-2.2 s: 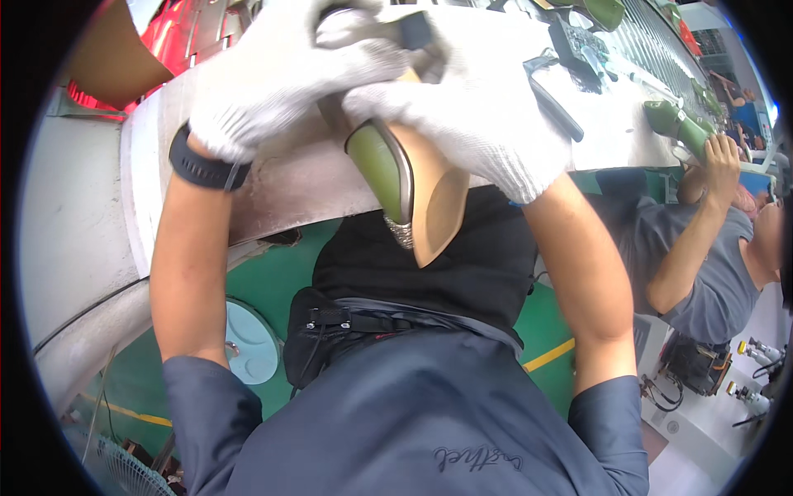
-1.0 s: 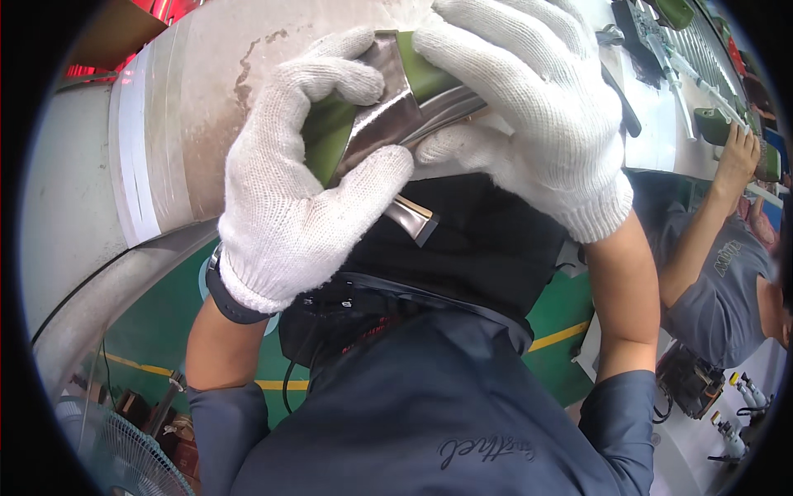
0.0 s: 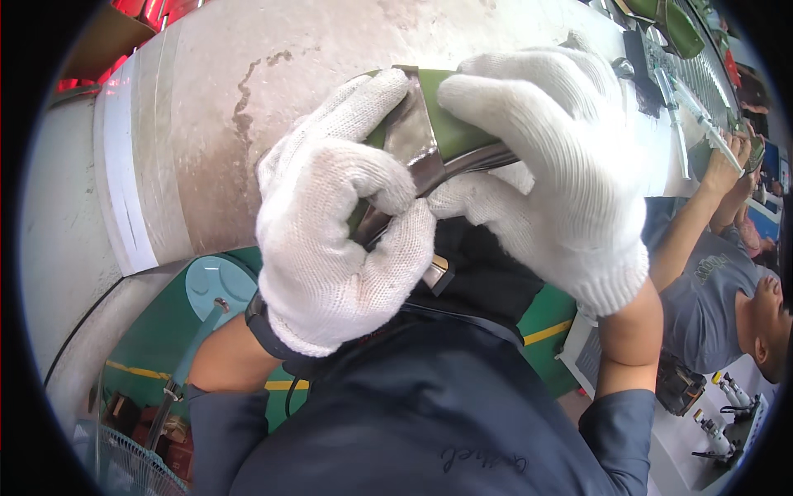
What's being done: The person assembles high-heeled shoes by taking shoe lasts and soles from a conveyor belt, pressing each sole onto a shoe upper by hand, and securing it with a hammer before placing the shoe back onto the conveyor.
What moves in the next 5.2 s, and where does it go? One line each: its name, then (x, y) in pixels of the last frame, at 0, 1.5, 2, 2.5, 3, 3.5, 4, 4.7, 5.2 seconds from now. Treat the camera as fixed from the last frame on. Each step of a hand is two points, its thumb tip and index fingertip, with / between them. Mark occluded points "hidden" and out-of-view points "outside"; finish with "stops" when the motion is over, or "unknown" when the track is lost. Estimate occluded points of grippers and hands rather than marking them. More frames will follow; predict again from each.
high-heeled shoe on green last: (428, 134) (487, 116) (490, 109) (513, 121) (510, 126) (467, 129) (481, 121) (507, 117) outside
dark metal cobbler's hammer: (622, 68) (696, 95) (669, 78) (650, 145) (626, 213) (575, 284) (536, 289) (681, 62) (630, 156)
left hand: (410, 193)/(392, 177) (486, 144)/(505, 32) (521, 125)/(512, 49) (515, 87)/(545, 53) (538, 57)/(524, 52) (474, 55)/(470, 55) (466, 75)/(482, 42) (515, 131)/(526, 24) unknown
right hand: (445, 181)/(445, 82) (664, 55)/(623, 26) (653, 85)/(616, 25) (594, 146)/(573, 84) (579, 199)/(601, 147) (505, 269)/(552, 218) (471, 262)/(502, 216) (628, 17)/(601, 11) (604, 122)/(594, 109)

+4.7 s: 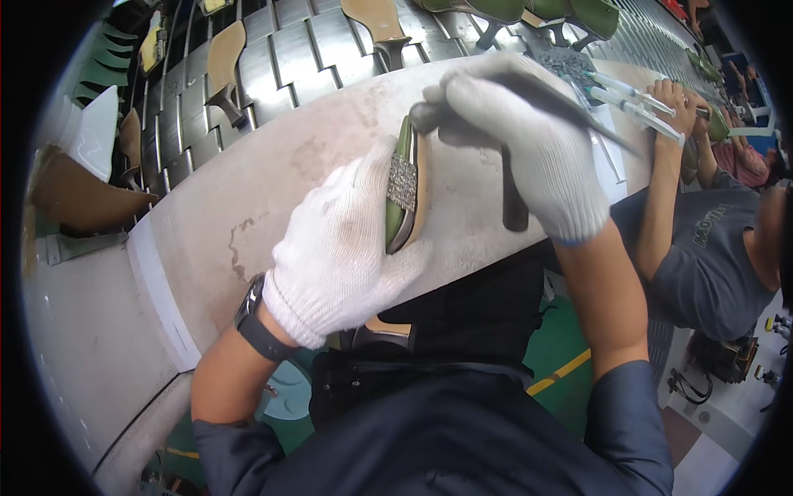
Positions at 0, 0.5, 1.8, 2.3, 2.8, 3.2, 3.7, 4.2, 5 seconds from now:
high-heeled shoe on green last: (399, 229) (317, 203) (353, 272) (348, 256) (357, 255) (357, 262) (367, 274) (354, 254) (349, 248)
dark metal cobbler's hammer: (527, 93) (536, 195) (502, 383) (477, 420) (490, 341) (475, 216) (388, 185) (463, 189) (608, 228)
left hand: (411, 235)/(393, 142) (387, 253)/(246, 67) (429, 318)/(395, 306) (433, 309)/(387, 306) (408, 314)/(397, 317) (416, 316)/(402, 328) (426, 317)/(417, 337) (414, 308)/(402, 320) (430, 309)/(390, 310)
right hand: (458, 87)/(445, 88) (506, 178)/(497, 169) (466, 381)/(467, 360) (435, 417)/(437, 394) (452, 354)/(455, 316) (430, 255)/(425, 232) (348, 229)/(366, 193) (413, 233)/(411, 233) (583, 234)/(499, 224)

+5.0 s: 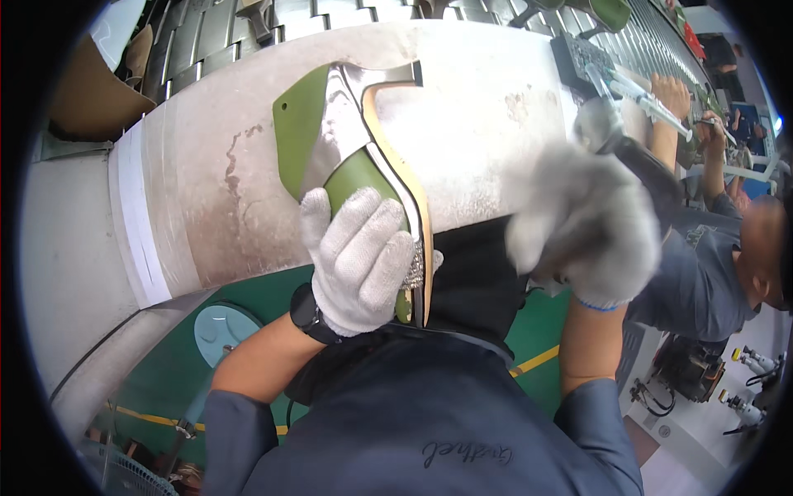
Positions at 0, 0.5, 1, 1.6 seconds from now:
dark metal cobbler's hammer: (638, 167) (505, 162) (458, 186) (500, 143)
left hand: (433, 253)/(406, 232) (419, 252)/(420, 244) (424, 254)/(427, 251) (358, 149)/(337, 80)
right hand: (615, 171)/(535, 153) (446, 188)/(454, 114) (432, 171)/(411, 122) (506, 121)/(490, 65)

